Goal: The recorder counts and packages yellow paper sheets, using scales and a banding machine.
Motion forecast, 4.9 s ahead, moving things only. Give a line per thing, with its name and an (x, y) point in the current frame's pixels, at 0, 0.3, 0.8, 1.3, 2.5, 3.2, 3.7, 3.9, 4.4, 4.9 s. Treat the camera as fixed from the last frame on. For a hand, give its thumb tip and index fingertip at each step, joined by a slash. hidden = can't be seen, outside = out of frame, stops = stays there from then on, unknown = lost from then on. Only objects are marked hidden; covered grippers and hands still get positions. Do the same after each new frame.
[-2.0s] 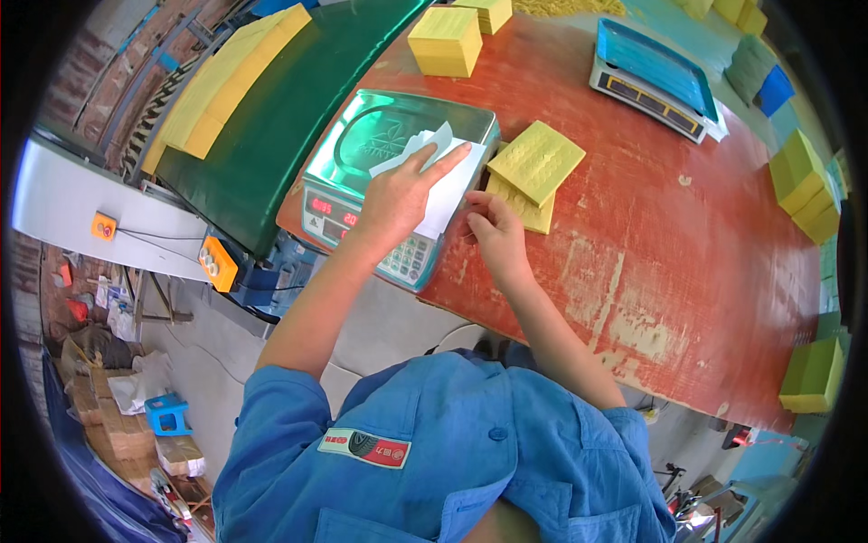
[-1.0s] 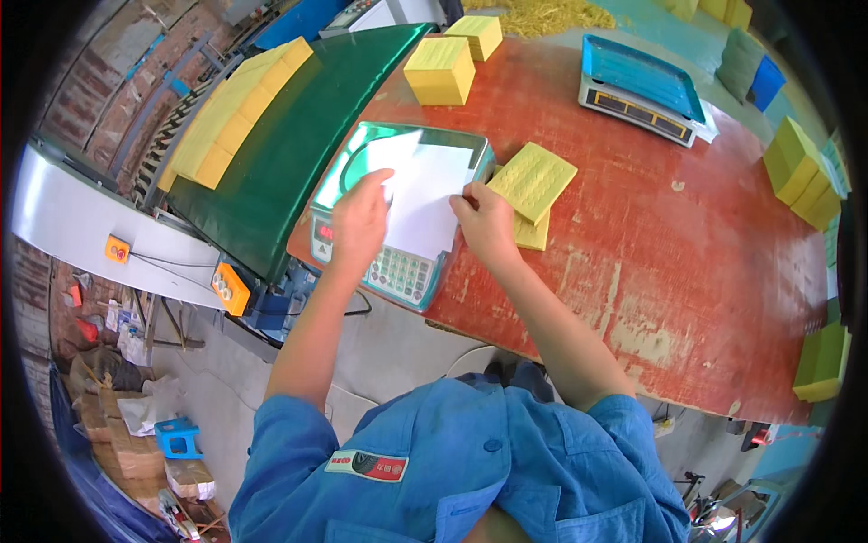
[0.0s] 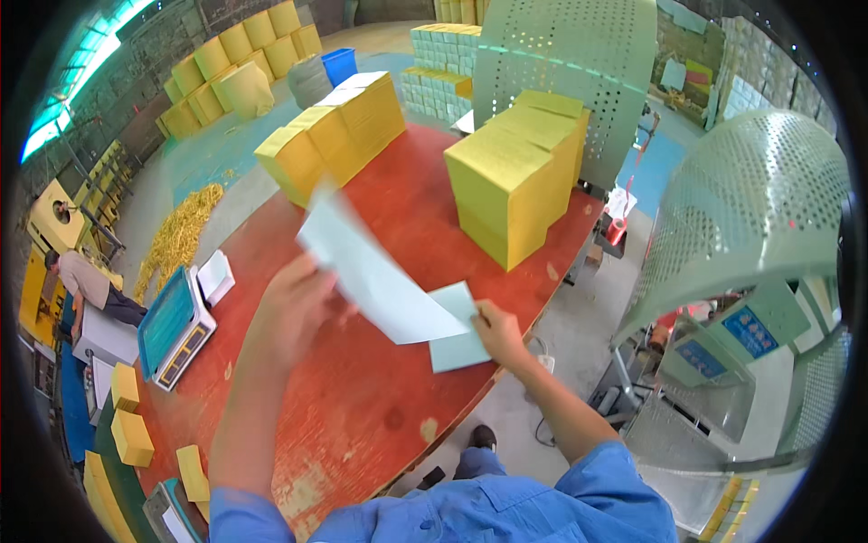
white paper sheet: (376, 278) (484, 134) (483, 157) (490, 160) (462, 336) hidden hidden hidden hidden hidden
white paper sheet: (457, 330) (447, 329) (445, 332) (449, 340) (491, 400) (663, 509) (692, 502) (688, 497) (695, 489) hidden
tall yellow paper stack: (500, 198) (500, 198) (500, 198) (500, 198) (473, 354) (636, 470) (685, 479) (667, 479) (674, 479) (687, 478)
left hand: (336, 274)/(345, 268) (451, 143)/(455, 146) (453, 160)/(448, 162) (449, 155)/(436, 156) (465, 327)/(455, 264) (604, 458)/(611, 426) (675, 455)/(682, 446) (651, 460)/(649, 446) (656, 449)/(651, 450) (665, 450)/(658, 448)
right hand: (473, 317)/(473, 307) (469, 321)/(466, 312) (465, 325)/(461, 315) (474, 329)/(469, 318) (506, 396)/(492, 381) (677, 501)/(672, 490) (700, 491)/(696, 482) (693, 492)/(691, 482) (695, 493)/(697, 482) (713, 491)/(709, 480)

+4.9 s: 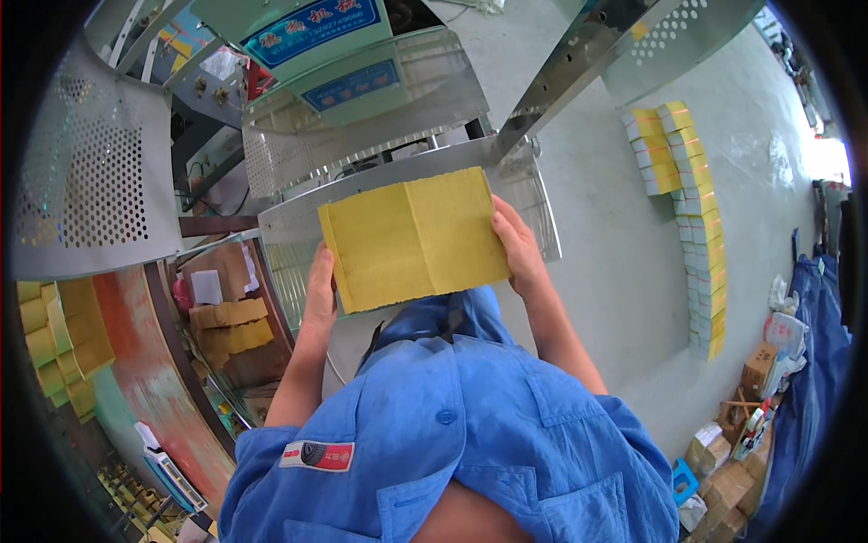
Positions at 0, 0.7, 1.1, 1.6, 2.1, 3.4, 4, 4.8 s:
tall yellow paper stack: (414, 239) (411, 241) (420, 173) (435, 165) (412, 233) (408, 148) (412, 141) (407, 147)
left hand: (326, 250)/(344, 238) (340, 247)/(350, 239) (353, 225)/(357, 207) (366, 206)/(372, 188) (319, 247)/(353, 248) (333, 162)/(354, 148) (342, 156)/(363, 149) (340, 158)/(357, 149)
right hand: (495, 215)/(485, 199) (479, 208)/(466, 187) (502, 170)/(496, 154) (516, 172)/(508, 163) (492, 196)/(481, 192) (477, 115)/(458, 106) (484, 116)/(463, 110) (479, 118)/(467, 110)

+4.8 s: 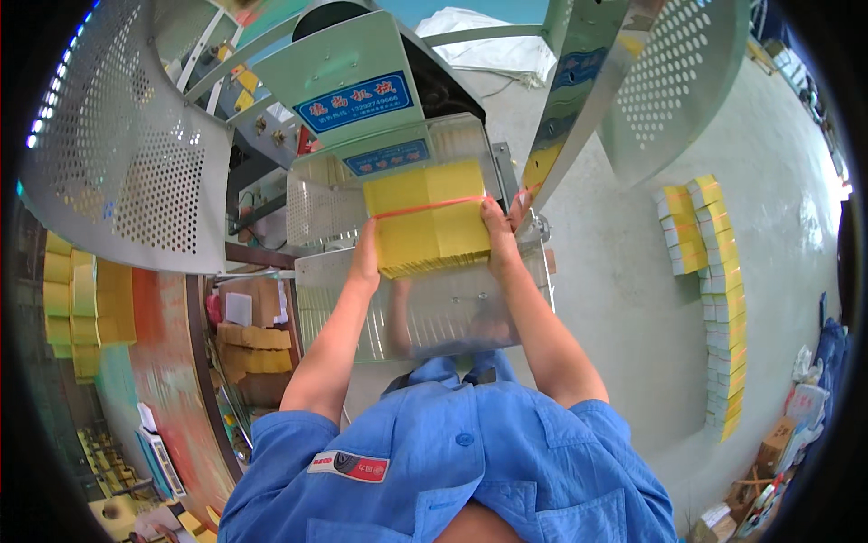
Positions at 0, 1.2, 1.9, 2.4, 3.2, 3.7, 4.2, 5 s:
tall yellow paper stack: (429, 217) (630, 427) (749, 347) (726, 300) (701, 283) (707, 281) (707, 281) hidden
left hand: (370, 219)/(387, 212) (566, 347)/(579, 356) (709, 302)/(711, 317) (689, 290)/(691, 300) (675, 289)/(662, 299) (673, 293)/(657, 287) (673, 343)/(656, 341) (607, 447)/(599, 438)
right hand: (489, 198)/(484, 188) (620, 414)/(617, 398) (728, 361)/(722, 354) (718, 307)/(711, 306) (705, 299)/(706, 299) (692, 310)/(689, 314) (679, 425)/(681, 419) (635, 351)/(628, 347)

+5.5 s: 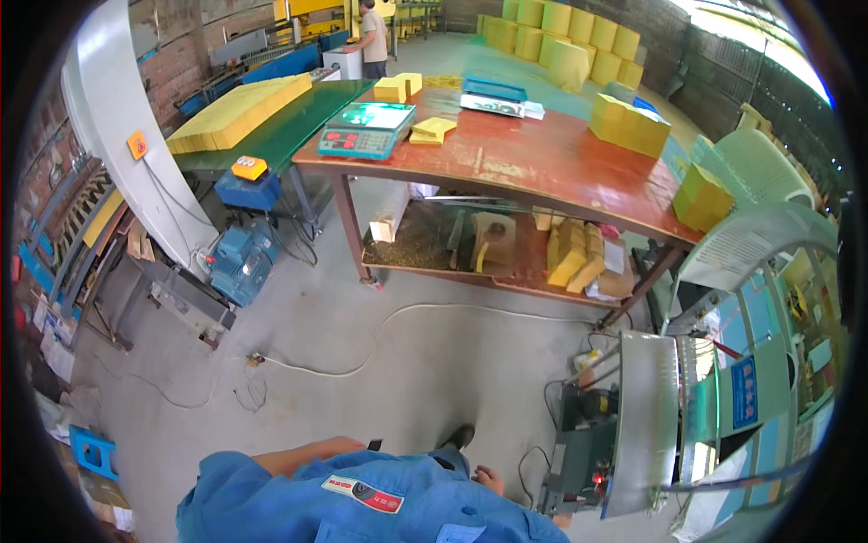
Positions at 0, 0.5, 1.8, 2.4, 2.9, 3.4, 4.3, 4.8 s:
left hand: (364, 452)/(369, 450) (369, 339)/(370, 336) (372, 129)/(365, 134) (373, 127)/(370, 130) (373, 122)/(373, 127) (373, 126)/(372, 128) (376, 126)/(377, 112) (385, 130)/(381, 128)
right hand: (478, 472)/(476, 467) (526, 348)/(522, 352) (441, 146)/(432, 149) (378, 120)/(377, 124) (379, 123)/(376, 125) (383, 124)/(386, 131) (388, 123)/(385, 127) (396, 139)/(399, 135)

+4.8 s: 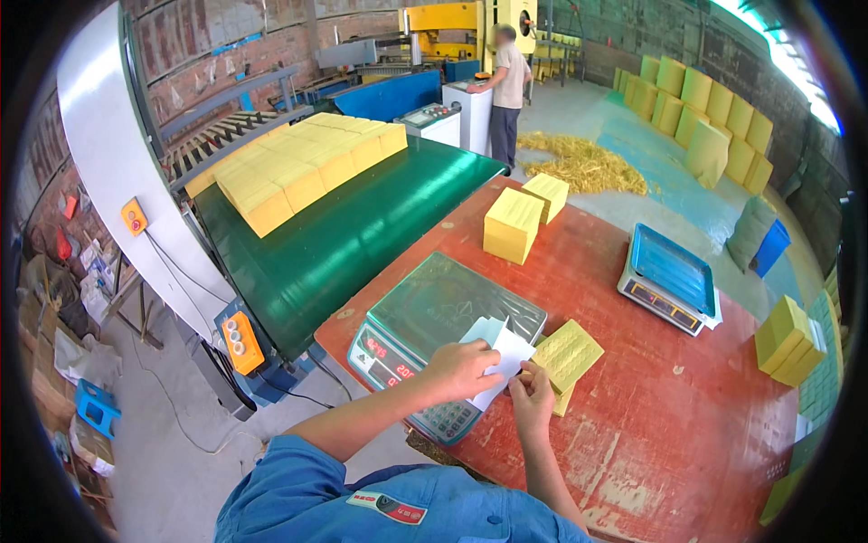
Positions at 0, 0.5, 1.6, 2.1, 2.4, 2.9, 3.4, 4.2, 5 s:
small pile of white sheets: (495, 356) (501, 350) (496, 350) (495, 350) (496, 349) (493, 348) (497, 349) (477, 348) (477, 348)
white paper sheet: hidden hidden hidden hidden hidden hidden (482, 327) (511, 344) (611, 498)
white paper sheet: hidden hidden hidden hidden hidden hidden (507, 346) (537, 363) (646, 526)
left hand: (496, 379)/(492, 365) (500, 383)/(492, 363) (496, 380)/(488, 360) (495, 378)/(488, 359) (493, 375)/(486, 358) (491, 373)/(485, 356) (478, 361)/(485, 352) (482, 372)/(500, 339) (603, 485)/(604, 486)
right hand: (512, 381)/(522, 367) (515, 375)/(526, 353) (513, 376)/(518, 356) (512, 375)/(516, 355) (513, 375)/(518, 352) (506, 370)/(505, 360) (505, 366)/(504, 373) (551, 382)/(544, 390) (644, 538)/(645, 530)

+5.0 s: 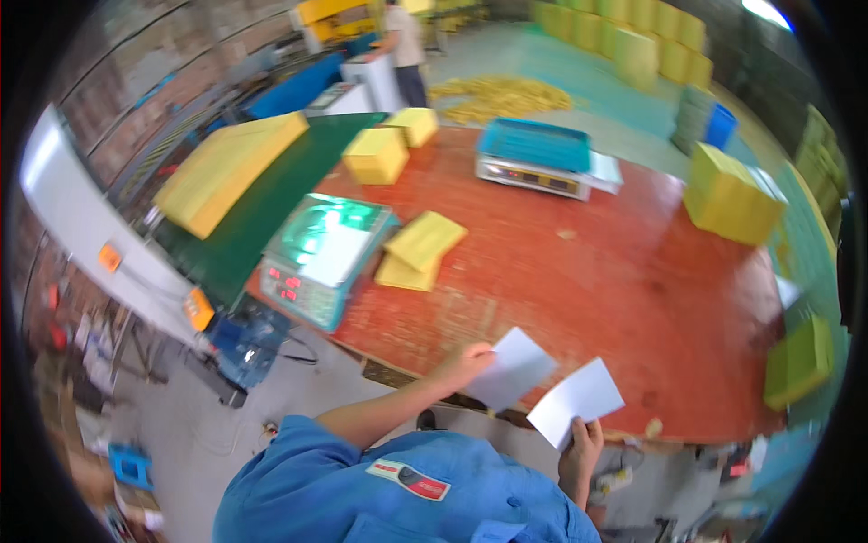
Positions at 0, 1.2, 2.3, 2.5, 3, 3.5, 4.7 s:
tall yellow paper stack: (792, 367) (792, 367) (791, 350) (781, 370) (731, 386) (692, 406) (645, 372)
white paper sheet: (509, 369) (823, 319) (807, 336) (805, 362) (760, 369) (727, 388) (666, 356)
white paper sheet: (575, 402) (734, 380) (771, 391) (767, 405) (689, 446) hidden (621, 443)
left hand: (490, 355)/(497, 357) (815, 305)/(817, 301) (814, 311)/(809, 309) (804, 351)/(799, 343) (766, 363)/(771, 344) (733, 381)/(741, 354) (670, 351)/(689, 325)
right hand: (578, 417)/(577, 408) (737, 395)/(737, 398) (769, 407)/(779, 405) (767, 414)/(775, 414) (721, 439)/(721, 424) (703, 386)/(699, 370) (628, 455)/(626, 435)

